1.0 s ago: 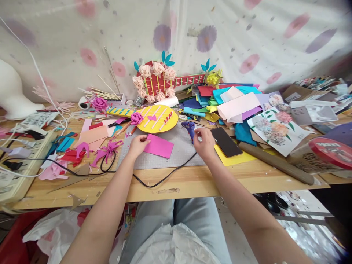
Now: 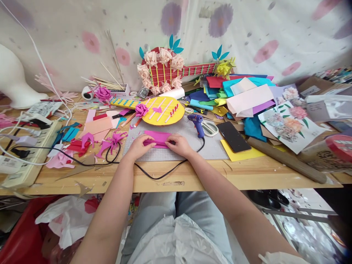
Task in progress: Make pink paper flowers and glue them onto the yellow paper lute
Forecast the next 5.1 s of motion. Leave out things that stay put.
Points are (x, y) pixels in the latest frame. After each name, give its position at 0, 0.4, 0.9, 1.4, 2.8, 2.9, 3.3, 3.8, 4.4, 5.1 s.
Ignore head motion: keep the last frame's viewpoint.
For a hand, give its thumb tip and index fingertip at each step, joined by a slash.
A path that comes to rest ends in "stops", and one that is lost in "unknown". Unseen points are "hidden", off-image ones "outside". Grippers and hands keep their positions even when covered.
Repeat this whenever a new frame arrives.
pink paper sheet: (157, 138) (157, 137) (158, 138) (159, 133) (167, 127) (166, 127) (159, 140) (162, 140) stops
pink paper sheet: (159, 146) (159, 146) (159, 146) (156, 142) (105, 128) (101, 127) stops
left hand: (155, 143)/(154, 141) (154, 142)/(154, 142) (154, 142)/(153, 141) (150, 139)/(141, 126) unknown
right hand: (166, 142)/(165, 144) (165, 142)/(166, 145) (165, 143)/(165, 144) (169, 138)/(170, 139) (178, 133)/(178, 134) (177, 133)/(177, 134) (171, 144)/(169, 145) (172, 142)/(170, 143) (174, 140)/(173, 136) (173, 140)/(172, 136)

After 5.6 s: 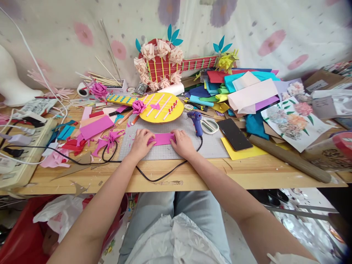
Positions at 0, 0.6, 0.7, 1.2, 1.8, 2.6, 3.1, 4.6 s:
left hand: (155, 141)/(155, 139) (161, 142)/(159, 143) (162, 141)/(159, 143) (161, 142)/(158, 142) (155, 143)/(156, 142) (162, 145)/(163, 143) (160, 143)/(162, 143) (155, 140)/(158, 140)

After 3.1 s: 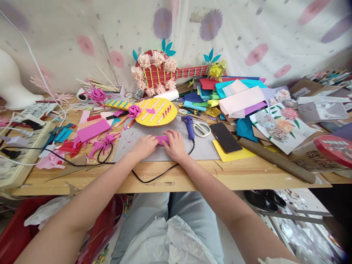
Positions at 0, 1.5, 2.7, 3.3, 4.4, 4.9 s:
pink paper sheet: (161, 140) (157, 145) (156, 140) (153, 141) (152, 140) (163, 133)
left hand: (154, 145)/(157, 146) (150, 143)/(153, 143) (149, 140)/(155, 135) (158, 140)/(158, 141) (158, 137)/(158, 139) (155, 136)/(160, 129)
right hand: (163, 142)/(163, 134) (166, 142)/(164, 143) (165, 135)/(165, 133) (170, 135)/(162, 131) (160, 132)/(161, 131) (167, 132)/(165, 131)

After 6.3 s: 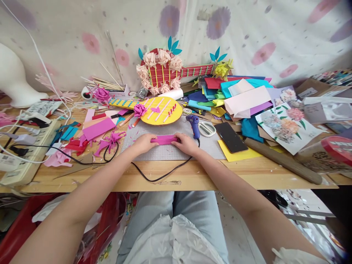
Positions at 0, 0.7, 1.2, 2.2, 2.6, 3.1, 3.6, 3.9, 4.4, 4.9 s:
left hand: (159, 144)/(158, 143) (156, 144)/(156, 138) (156, 144)/(155, 136) (158, 145)/(166, 145) (167, 141)/(166, 141) (158, 144)/(156, 142) (151, 141)/(150, 136) (163, 147)/(167, 145) (164, 142)/(164, 143) (161, 142)/(162, 141)
right hand: (172, 142)/(173, 141) (172, 141)/(172, 134) (172, 141)/(173, 134) (172, 141)/(169, 136) (170, 141)/(169, 138) (174, 141)/(170, 137) (174, 142)/(171, 135) (174, 142)/(171, 135) (172, 139)/(170, 136) (171, 139)/(171, 140)

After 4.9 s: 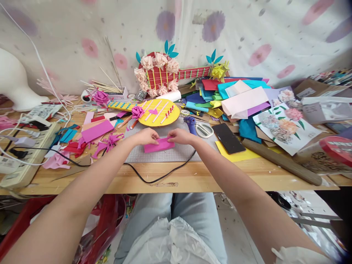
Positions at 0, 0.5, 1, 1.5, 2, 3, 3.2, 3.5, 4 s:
left hand: (158, 143)/(159, 142) (155, 141)/(156, 143) (156, 144)/(156, 146) (154, 147)/(157, 147) (156, 150)/(160, 144) (156, 143)/(156, 143) (156, 145)/(157, 142) (156, 144)/(156, 143) (163, 139)/(159, 138)
right hand: (168, 141)/(169, 142) (167, 141)/(167, 142) (169, 143)/(167, 145) (169, 145)/(167, 144) (158, 150)/(157, 140) (165, 161)/(164, 141) (165, 161)/(164, 141) (165, 156)/(164, 138) (163, 129)/(165, 123)

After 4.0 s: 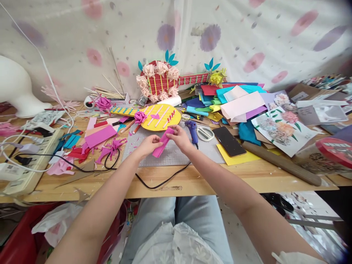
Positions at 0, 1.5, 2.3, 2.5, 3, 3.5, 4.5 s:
left hand: (166, 143)/(162, 142) (164, 141)/(165, 136) (165, 135)/(166, 131) (167, 132)/(168, 131) (165, 134)/(167, 133) (164, 134)/(167, 132) (162, 138)/(166, 140)
right hand: (166, 134)/(168, 128) (163, 132)/(169, 132) (160, 131)/(163, 130) (160, 130)/(164, 129) (159, 131)/(164, 129) (158, 129)/(161, 125) (154, 130)/(163, 126)

